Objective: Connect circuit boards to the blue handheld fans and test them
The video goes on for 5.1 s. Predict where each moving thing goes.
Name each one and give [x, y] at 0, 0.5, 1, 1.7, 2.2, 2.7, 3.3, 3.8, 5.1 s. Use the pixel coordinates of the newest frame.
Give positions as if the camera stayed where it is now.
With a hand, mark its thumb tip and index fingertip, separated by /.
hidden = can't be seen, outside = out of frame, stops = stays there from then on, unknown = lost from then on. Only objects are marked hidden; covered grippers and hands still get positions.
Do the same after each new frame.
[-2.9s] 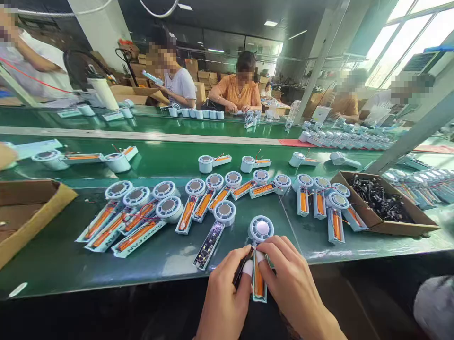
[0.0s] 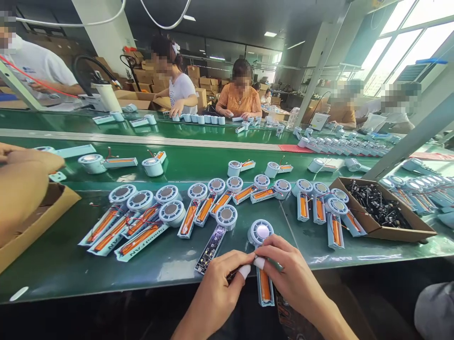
light blue handheld fan: [263, 257] [260, 268] [239, 271] [238, 281] [254, 273] [257, 259] [257, 255] [269, 235] [264, 233]
black circuit board: [233, 274] [284, 287] [281, 258] [264, 272] [270, 270] [276, 270] [258, 263] [269, 244] [269, 247]
left hand: [248, 265]/[262, 257] [265, 270]/[257, 256] [257, 255]/[259, 247] [248, 254]/[262, 251] [262, 264]/[258, 245] [249, 255]/[250, 239] [253, 246]/[256, 237] [212, 264]/[211, 242] [218, 256]/[223, 235]
right hand: [260, 258]/[251, 262] [268, 255]/[266, 259] [271, 255]/[270, 238] [254, 270]/[268, 302] [269, 267]/[271, 293] [275, 278]/[271, 251] [264, 291]/[265, 247] [274, 257]/[272, 230] [269, 256]/[266, 236]

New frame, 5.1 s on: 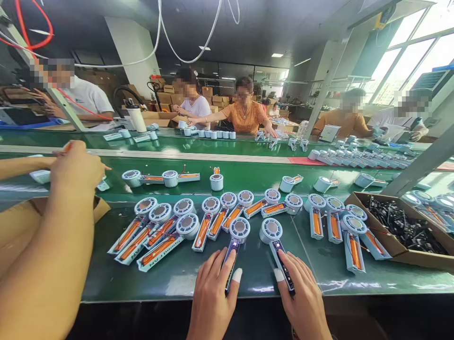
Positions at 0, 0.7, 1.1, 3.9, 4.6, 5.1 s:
light blue handheld fan: [277, 250] [277, 249] [277, 250] [297, 175] stops
light blue handheld fan with circuit board: [234, 248] [233, 247] [233, 247] [287, 176] stops
light blue handheld fan: [141, 178] [141, 178] [141, 178] [141, 178] [141, 178] [147, 164]
light blue handheld fan: [216, 179] [216, 179] [216, 179] hidden [194, 175] [195, 171]
light blue handheld fan: [180, 178] [180, 178] [180, 178] hidden [200, 169] [202, 167]
left hand: [231, 271]/[236, 249] [232, 268]/[236, 251] [230, 268]/[235, 251] [24, 179]/[90, 176] [149, 206]/[153, 198] [238, 260]/[234, 253]

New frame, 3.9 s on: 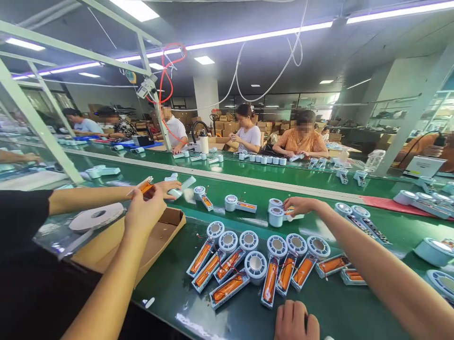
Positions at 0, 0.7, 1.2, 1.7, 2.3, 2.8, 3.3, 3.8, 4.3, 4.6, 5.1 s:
light blue handheld fan: [239, 204] [239, 204] [254, 201] outside [361, 316] [353, 319] [345, 319] [346, 324] stops
light blue handheld fan: hidden [254, 200] [260, 198] outside [380, 327] stops
light blue handheld fan: hidden [260, 195] [268, 196] outside outside stops
black circuit board: hidden hidden hidden hidden hidden hidden hidden outside [313, 337] outside outside
left hand: [176, 202]/[199, 199] [233, 234]/[235, 226] [322, 336]/[314, 321] [314, 324]/[319, 315] [346, 335]/[319, 289] [342, 339]/[323, 301] outside/[330, 306] [329, 332]/[330, 317] [323, 337]/outside outside/[307, 318] outside/[320, 328]

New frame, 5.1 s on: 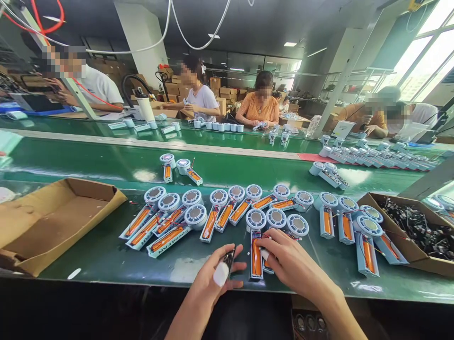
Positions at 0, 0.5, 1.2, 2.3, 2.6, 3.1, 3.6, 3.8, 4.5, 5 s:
light blue handheld fan: [256, 241] [256, 256] [255, 261] [256, 260] [256, 260] [257, 259] [255, 263] stops
black circuit board: [228, 261] [219, 262] [233, 256] [239, 256] [239, 257] [241, 256] [244, 263] [244, 265] [239, 264] [239, 264]
left hand: [228, 262]/[235, 246] [230, 257]/[235, 267] [240, 254]/[246, 252] [239, 259]/[248, 263] [236, 264]/[245, 267] [241, 262]/[246, 275] [242, 266]/[243, 282] [242, 268]/[241, 285] [242, 264]/[241, 290] [238, 268]/[243, 253]
right hand: [267, 250]/[252, 244] [264, 254]/[253, 254] [254, 256]/[245, 243] [254, 255]/[247, 259] [255, 257]/[248, 262] [255, 255]/[246, 257] [254, 261]/[245, 263] [252, 266]/[249, 271] [277, 270]/[259, 263] [256, 247]/[253, 244]

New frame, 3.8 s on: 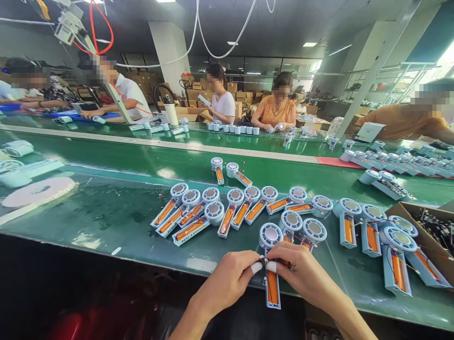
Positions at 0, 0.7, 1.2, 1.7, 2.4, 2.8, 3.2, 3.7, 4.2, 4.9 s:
left hand: [258, 263]/[257, 279] [259, 259]/[257, 283] [255, 263]/[260, 250] [258, 259]/[264, 259] [256, 261]/[262, 251] [255, 266]/[266, 255] [258, 264]/[269, 255] [260, 256]/[263, 249] stops
right hand: [269, 263]/[266, 267] [294, 269]/[276, 260] [273, 244]/[270, 242] [272, 257]/[257, 252] [276, 255]/[264, 256] [273, 256]/[263, 260] [274, 257]/[266, 262] [275, 252]/[266, 254] [273, 251]/[265, 255] [270, 253]/[265, 257]

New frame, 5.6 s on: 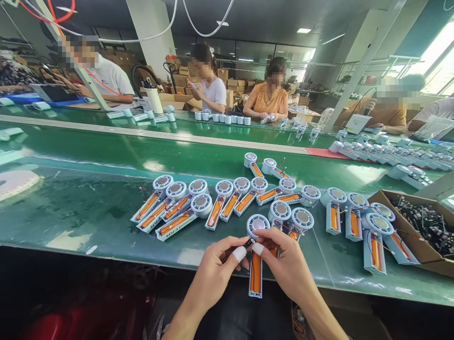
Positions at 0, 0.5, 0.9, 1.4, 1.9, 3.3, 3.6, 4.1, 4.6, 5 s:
black circuit board: [245, 246] [243, 247] [240, 245] [237, 251] [236, 250] hidden hidden [237, 256] [242, 250] [279, 275]
left hand: [247, 247]/[254, 240] [246, 247]/[255, 240] [237, 246]/[248, 229] [228, 266]/[250, 243] [230, 264]/[254, 244] [236, 258]/[250, 244] [240, 260]/[250, 246] [241, 253]/[252, 242] [244, 250]/[254, 237] [256, 259]/[255, 247]
right hand: [255, 243]/[251, 239] [256, 242]/[252, 245] [268, 269]/[255, 274] [257, 236]/[254, 234] [256, 241]/[248, 240] [258, 244]/[247, 245] [256, 246]/[248, 246] [256, 243]/[243, 238] [253, 241]/[244, 239] [260, 243]/[256, 247]

